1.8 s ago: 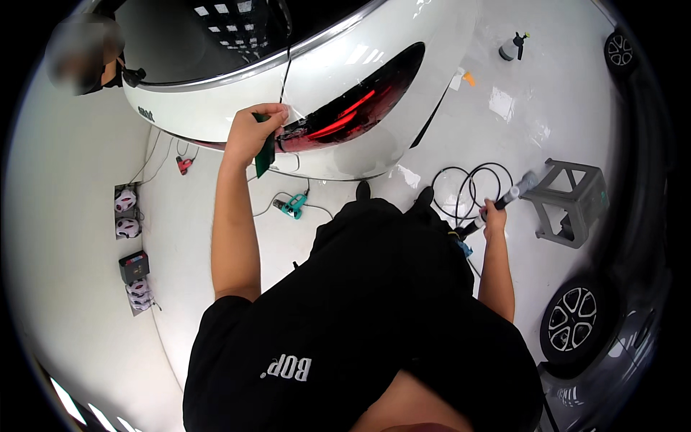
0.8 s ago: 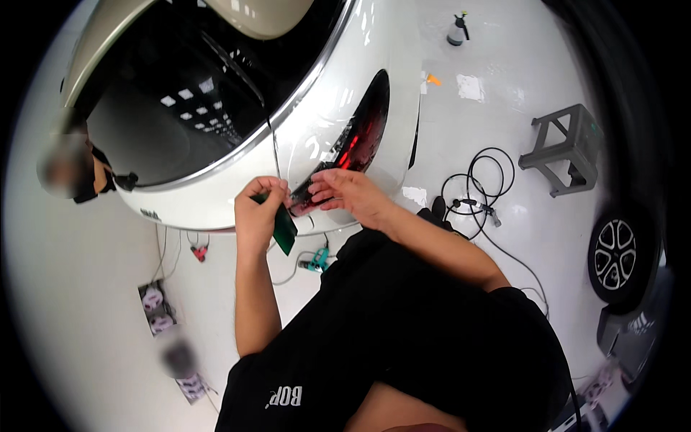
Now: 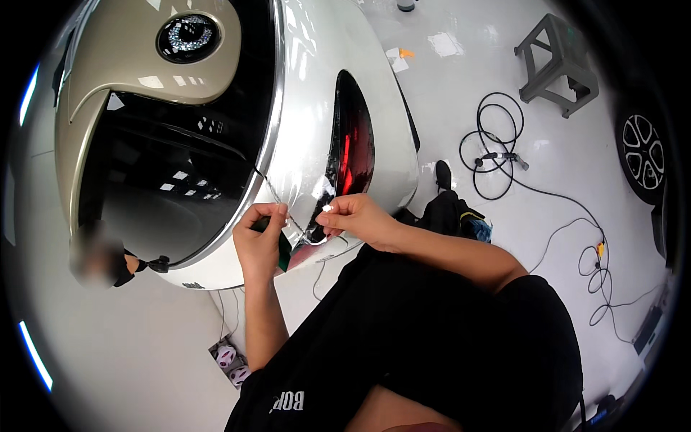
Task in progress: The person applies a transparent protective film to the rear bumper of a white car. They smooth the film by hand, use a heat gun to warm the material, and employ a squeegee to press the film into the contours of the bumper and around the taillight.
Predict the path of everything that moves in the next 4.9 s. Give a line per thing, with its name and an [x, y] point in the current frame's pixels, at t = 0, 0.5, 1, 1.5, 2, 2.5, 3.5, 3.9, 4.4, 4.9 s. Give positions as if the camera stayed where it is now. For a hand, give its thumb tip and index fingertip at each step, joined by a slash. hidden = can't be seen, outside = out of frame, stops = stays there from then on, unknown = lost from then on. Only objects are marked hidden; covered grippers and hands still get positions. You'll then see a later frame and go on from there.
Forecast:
green squeegee: [282, 247] [293, 241] [300, 256] [303, 249] [302, 251] [325, 205] [415, 89] [340, 241] [300, 249] [305, 256]
transparent protective film: [329, 135] [334, 131] [335, 136] [332, 137] [332, 138] [357, 106] [420, 58] [363, 114] [336, 141] [331, 139]
left hand: [283, 205]/[282, 210] [293, 194]/[291, 198] [283, 203]/[287, 209] [269, 197]/[279, 202] [269, 197]/[277, 201] [330, 165]/[327, 163] [463, 71]/[450, 61] [316, 194]/[315, 195] [285, 203]/[288, 205] [290, 198]/[291, 204]
right hand: [320, 218]/[324, 223] [384, 148]/[376, 156] [376, 96]/[381, 103] [372, 112]/[376, 100] [376, 108]/[379, 104] [419, 73]/[420, 72] [453, 25]/[455, 24] [412, 87]/[414, 86] [390, 103]/[387, 100] [394, 106]/[388, 99]

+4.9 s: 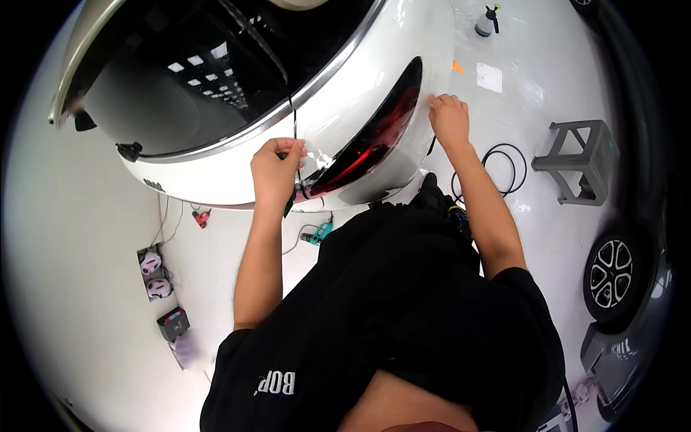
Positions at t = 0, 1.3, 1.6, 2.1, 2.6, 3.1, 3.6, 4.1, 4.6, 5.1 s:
green squeegee: [289, 200] hidden hidden hidden hidden hidden hidden hidden [290, 198] [479, 13]
transparent protective film: [369, 103] [364, 127] [365, 133] [363, 130] [374, 110] [374, 112] [379, 103] [380, 106] [388, 85] [388, 85]
left hand: [304, 137]/[300, 143] [298, 110]/[291, 112] [308, 165]/[297, 164] [303, 166]/[294, 169] [304, 122]/[291, 125] [300, 118]/[288, 127] [296, 117]/[281, 129] [284, 119]/[278, 129] [254, 152]/[280, 162] [242, 141]/[259, 141]
right hand: [438, 108]/[436, 99] [308, 186]/[306, 190] [319, 183]/[315, 183] [312, 175]/[309, 179] [311, 173]/[307, 180] [307, 174]/[305, 183] [310, 174]/[309, 185] [313, 172]/[324, 188] [299, 201]/[303, 195] [482, 2]/outside

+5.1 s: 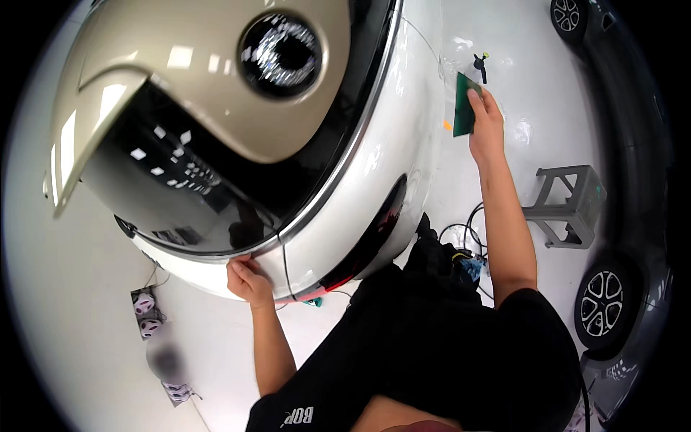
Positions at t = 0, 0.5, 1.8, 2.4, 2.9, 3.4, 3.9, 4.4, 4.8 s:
green squeegee: [465, 105] [413, 42] [429, 55] [398, 152] [394, 141] [406, 71] [297, 255] [359, 217] [308, 268]
left hand: [236, 262]/[251, 258] [225, 263]/[241, 266] [231, 252]/[244, 257] [229, 253]/[241, 257] [228, 256]/[239, 259] [229, 254]/[241, 259] [232, 256]/[250, 254] [252, 308]/[267, 309] [268, 297]/[279, 288]
right hand: [469, 92]/[467, 84] [413, 46]/[408, 34] [429, 56]/[427, 46] [411, 162]/[399, 145] [403, 152]/[394, 133] [402, 75]/[399, 62] [309, 263]/[295, 248] [359, 221]/[354, 207] [319, 276]/[303, 266]

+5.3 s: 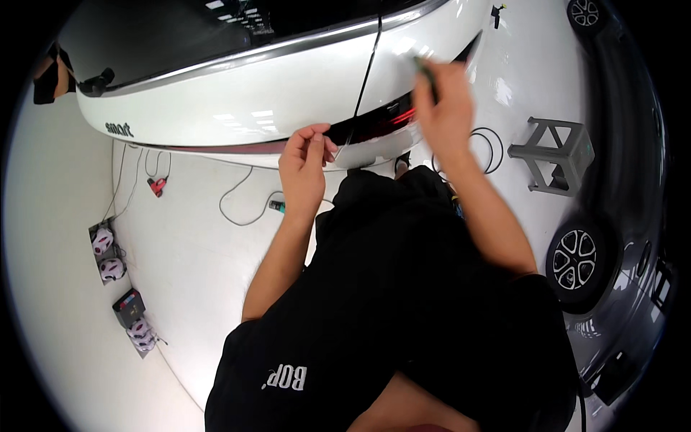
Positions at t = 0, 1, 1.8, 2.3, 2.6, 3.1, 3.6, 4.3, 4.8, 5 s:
green squeegee: [425, 76] [422, 110] [423, 53] [415, 42] [416, 31] [467, 5] [568, 48] [460, 12] outside outside
transparent protective film: [416, 45] [416, 45] [431, 38] [424, 51] stops
left hand: [319, 134]/[328, 128] [371, 49]/[365, 32] [376, 40]/[371, 39] [364, 38]/[364, 32] [361, 40]/[362, 34] [356, 45]/[359, 38] [356, 37]/[359, 29] [361, 60]/[365, 53] [343, 66]/[348, 57] [311, 66]/[301, 51]
right hand: [419, 80]/[420, 60] [428, 83]/[426, 88] [425, 73]/[417, 59] [418, 63]/[404, 47] [420, 52]/[404, 34] [480, 18]/[471, 2] [580, 47]/[579, 49] [483, 4]/[473, 16] outside outside

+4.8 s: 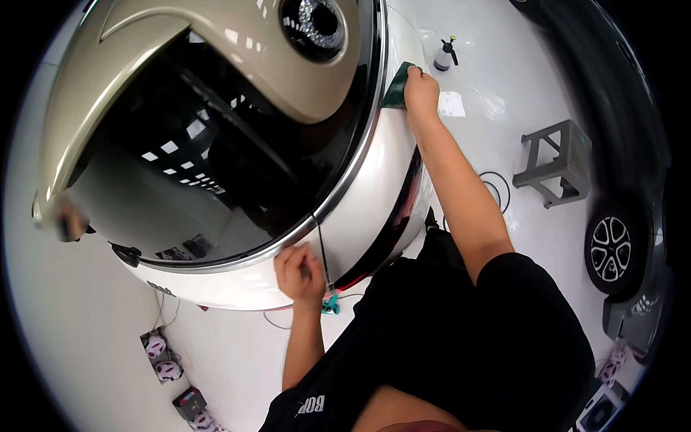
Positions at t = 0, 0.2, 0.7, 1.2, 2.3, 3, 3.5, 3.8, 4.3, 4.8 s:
green squeegee: [397, 86] [386, 77] [381, 52] [391, 33] [372, 193] [328, 248] [384, 251] [419, 94] [406, 77] [369, 210]
left hand: [306, 250]/[305, 245] [282, 259]/[270, 253] [273, 262]/[254, 263] [273, 267]/[254, 266] [282, 252]/[261, 248] [284, 269]/[258, 261] [268, 259]/[268, 253] [262, 264]/[267, 260] [263, 269]/[266, 264] [278, 244]/[281, 239]
right hand: [412, 68]/[405, 80] [399, 57]/[395, 70] [389, 31]/[387, 46] [390, 13]/[389, 24] [368, 169]/[387, 182] [327, 226]/[349, 238] [373, 221]/[380, 228] [420, 68]/[415, 83] [390, 49]/[403, 63] [349, 212]/[368, 214]

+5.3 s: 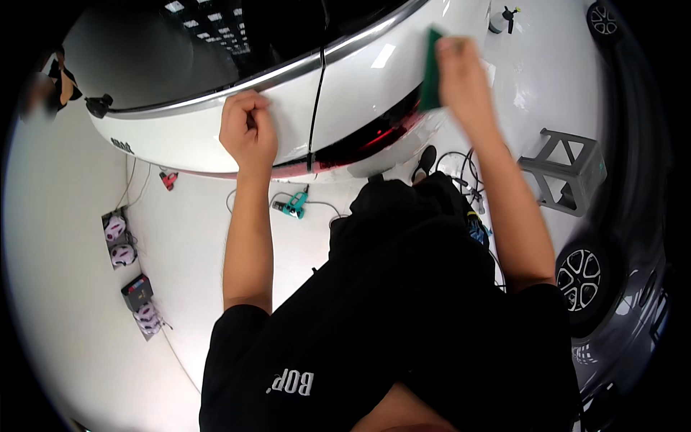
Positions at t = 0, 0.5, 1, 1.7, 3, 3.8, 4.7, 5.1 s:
green squeegee: [432, 71] [272, 139] [287, 144] [402, 86] outside outside outside outside
left hand: [254, 98]/[263, 95] [245, 98]/[249, 96] [245, 98]/[249, 100] [251, 102]/[258, 102] [241, 113]/[221, 112] [248, 127]/[225, 130] [253, 119]/[229, 121] [254, 113]/[229, 116]
right hand: [455, 21]/[464, 24] [298, 155]/[290, 142] [300, 169]/[290, 156] [404, 87]/[417, 77] outside outside outside outside

